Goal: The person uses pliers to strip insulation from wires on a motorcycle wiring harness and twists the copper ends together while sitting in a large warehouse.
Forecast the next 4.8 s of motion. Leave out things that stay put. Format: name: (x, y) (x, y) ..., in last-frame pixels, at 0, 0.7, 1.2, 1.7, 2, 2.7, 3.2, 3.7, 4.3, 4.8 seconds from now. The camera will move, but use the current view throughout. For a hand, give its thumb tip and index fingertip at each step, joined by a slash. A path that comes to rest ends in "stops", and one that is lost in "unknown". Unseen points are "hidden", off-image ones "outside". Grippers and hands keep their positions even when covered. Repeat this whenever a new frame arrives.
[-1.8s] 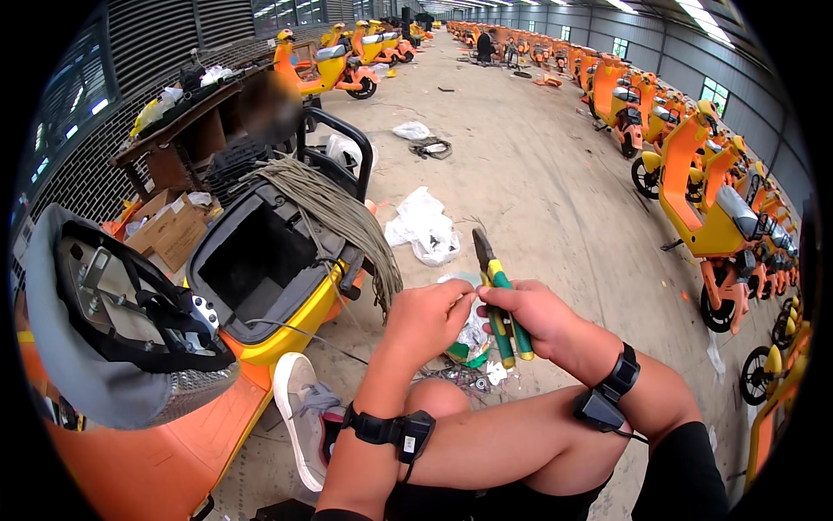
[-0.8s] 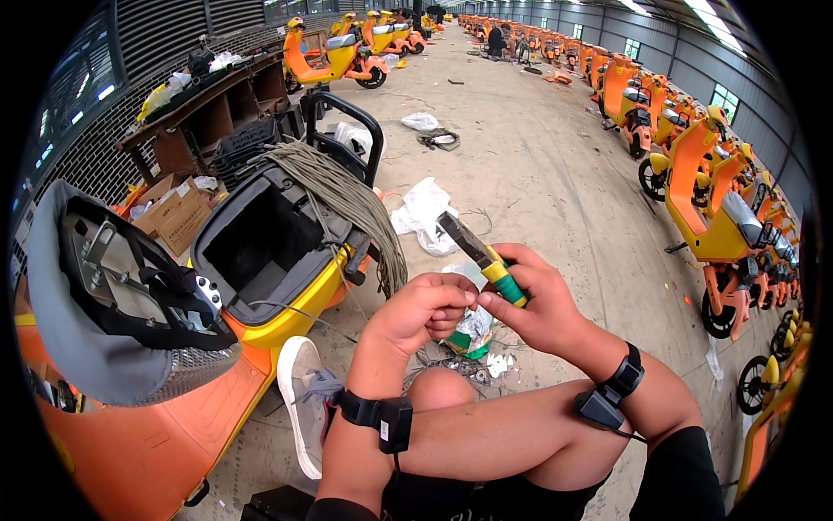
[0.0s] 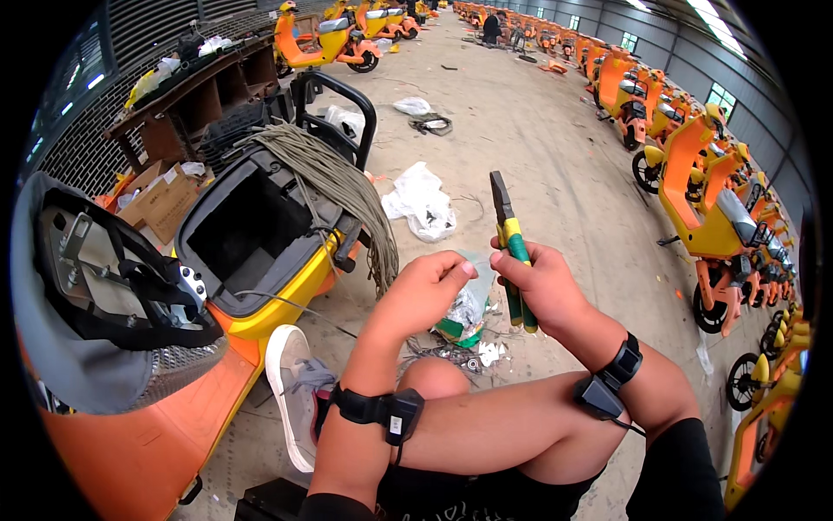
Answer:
pliers with green and yellow handles: (510, 236) (479, 265) (472, 274) (471, 277) (469, 276) (469, 276) (475, 274) (476, 274) (481, 268) (476, 277)
thin harness wire: (474, 266) (404, 230) (415, 234) (412, 234) (414, 237) (414, 237) (420, 236) (425, 239) (428, 241) (423, 247)
left hand: (472, 269)/(470, 277) (399, 232)/(408, 232) (409, 240)/(410, 229) (405, 240)/(408, 224) (411, 242)/(413, 225) (410, 243)/(416, 227) (414, 238)/(420, 233) (429, 243)/(433, 257) (432, 248)/(446, 258) (431, 254)/(442, 270)
right hand: (494, 254)/(490, 253) (476, 293)/(476, 290) (473, 305)/(479, 297) (474, 308)/(477, 306) (473, 308)/(475, 304) (472, 310)/(477, 307) (476, 306)/(482, 309) (479, 305)/(484, 295) (483, 301)/(490, 300) (480, 309)/(486, 305)

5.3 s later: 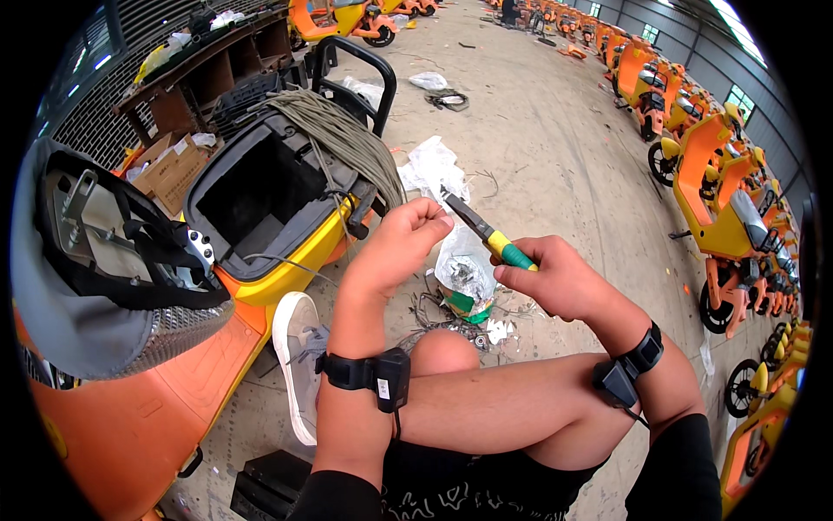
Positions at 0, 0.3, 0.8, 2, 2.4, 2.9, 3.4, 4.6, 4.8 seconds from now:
pliers with green and yellow handles: (497, 242) (497, 243) (498, 243) (498, 242) (503, 237) (539, 208) (507, 237) stops
thin harness wire: (444, 215) (436, 205) (440, 206) (444, 201) (446, 197) (413, 197) (442, 202) stops
left hand: (452, 217)/(449, 235) (466, 213)/(424, 229) (473, 219)/(417, 226) (485, 227)/(433, 233) (488, 213)/(433, 232) (440, 190)/(420, 210) (455, 203)/(425, 228) (461, 209)/(434, 228) (452, 205)/(431, 221)
right hand: (499, 275)/(509, 279) (500, 277)/(506, 281) (501, 277)/(495, 272) (501, 276)/(501, 280) (504, 266)/(506, 281) (532, 228)/(522, 236) (509, 268)/(503, 263) (508, 266)/(512, 279) (517, 254)/(512, 265)

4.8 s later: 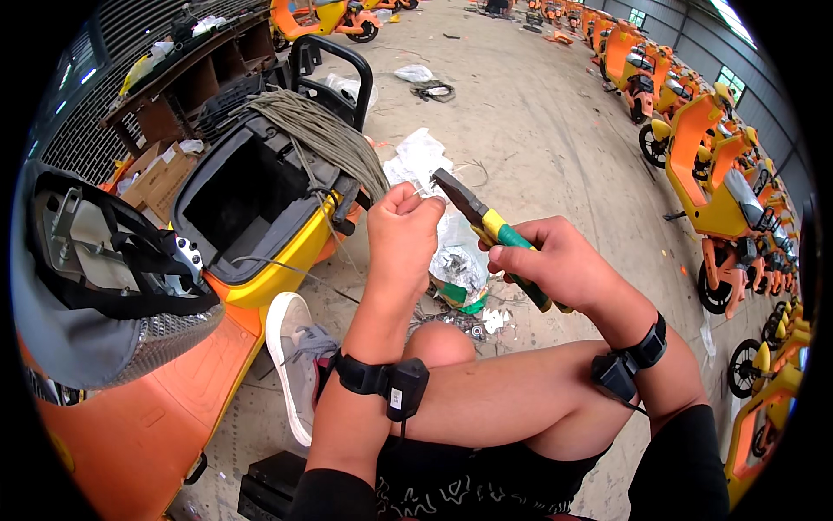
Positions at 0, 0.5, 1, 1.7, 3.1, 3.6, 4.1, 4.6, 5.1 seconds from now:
pliers with green and yellow handles: (492, 225) (519, 204) (491, 231) (521, 206) (541, 194) (506, 219) (509, 219) (503, 223) (501, 229)
thin harness wire: (423, 191) (398, 188) (427, 192) (397, 190) (369, 186) (424, 175) (429, 181) (437, 182) (431, 183)
left hand: (434, 195)/(413, 212) (420, 193)/(389, 205) (436, 201)/(410, 221) (418, 192)/(388, 208) (393, 186)/(353, 206) (414, 168)/(438, 187) (422, 173)/(435, 190) (433, 183)/(449, 190) (426, 193)/(432, 208)
right hand: (503, 241)/(500, 253) (516, 231)/(511, 235) (496, 270)/(486, 255) (521, 227)/(512, 235) (536, 217)/(523, 221) (508, 251)/(499, 248) (506, 247)/(500, 248) (501, 258)/(497, 245) (502, 266)/(505, 251)

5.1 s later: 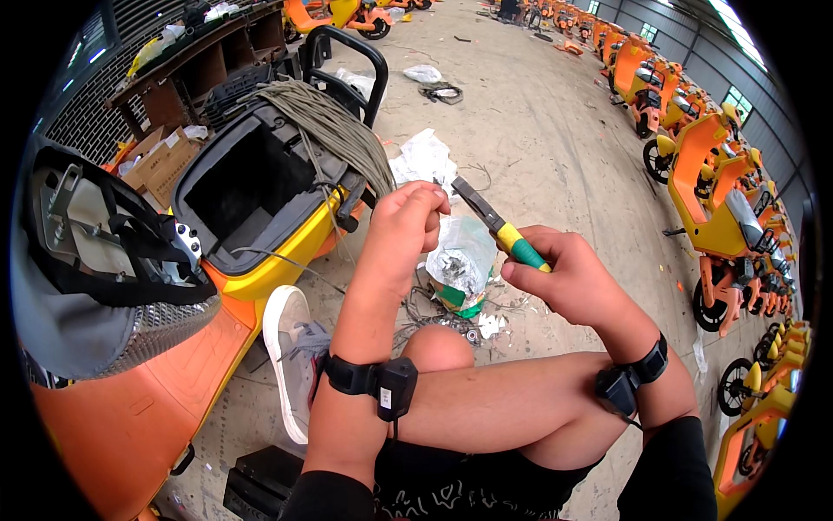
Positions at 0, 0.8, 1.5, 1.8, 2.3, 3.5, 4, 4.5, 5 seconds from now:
pliers with green and yellow handles: (508, 236) (500, 245) (502, 246) (502, 246) (506, 242) (512, 227) (488, 242) (493, 241) (519, 221)
thin harness wire: (440, 185) (436, 194) (436, 193) (437, 192) (441, 193) (419, 188) (427, 191) (434, 194) (427, 190)
left hand: (435, 194)/(440, 210) (429, 199)/(425, 219) (426, 195)/(426, 218) (424, 193)/(426, 219) (435, 198)/(437, 218) (414, 191)/(423, 203) (418, 193)/(427, 209) (428, 200)/(437, 215) (417, 191)/(425, 206)
right hand: (507, 273)/(510, 258) (504, 283)/(496, 273) (507, 284)/(498, 278) (504, 283)/(498, 279) (504, 273)/(504, 279) (511, 264)/(506, 260) (491, 278)/(495, 280) (493, 278)/(492, 273) (514, 248)/(511, 256)

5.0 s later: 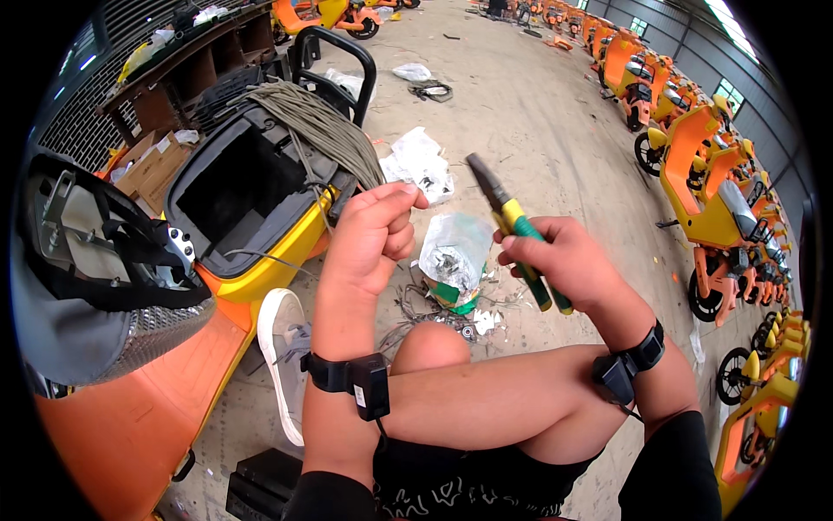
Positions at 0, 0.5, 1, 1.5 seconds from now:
pliers with green and yellow handles: (510, 215) (490, 237) stops
left hand: (408, 188)/(416, 202) (422, 194)/(430, 208) stops
right hand: (506, 242)/(504, 250) (491, 271)/(498, 279) stops

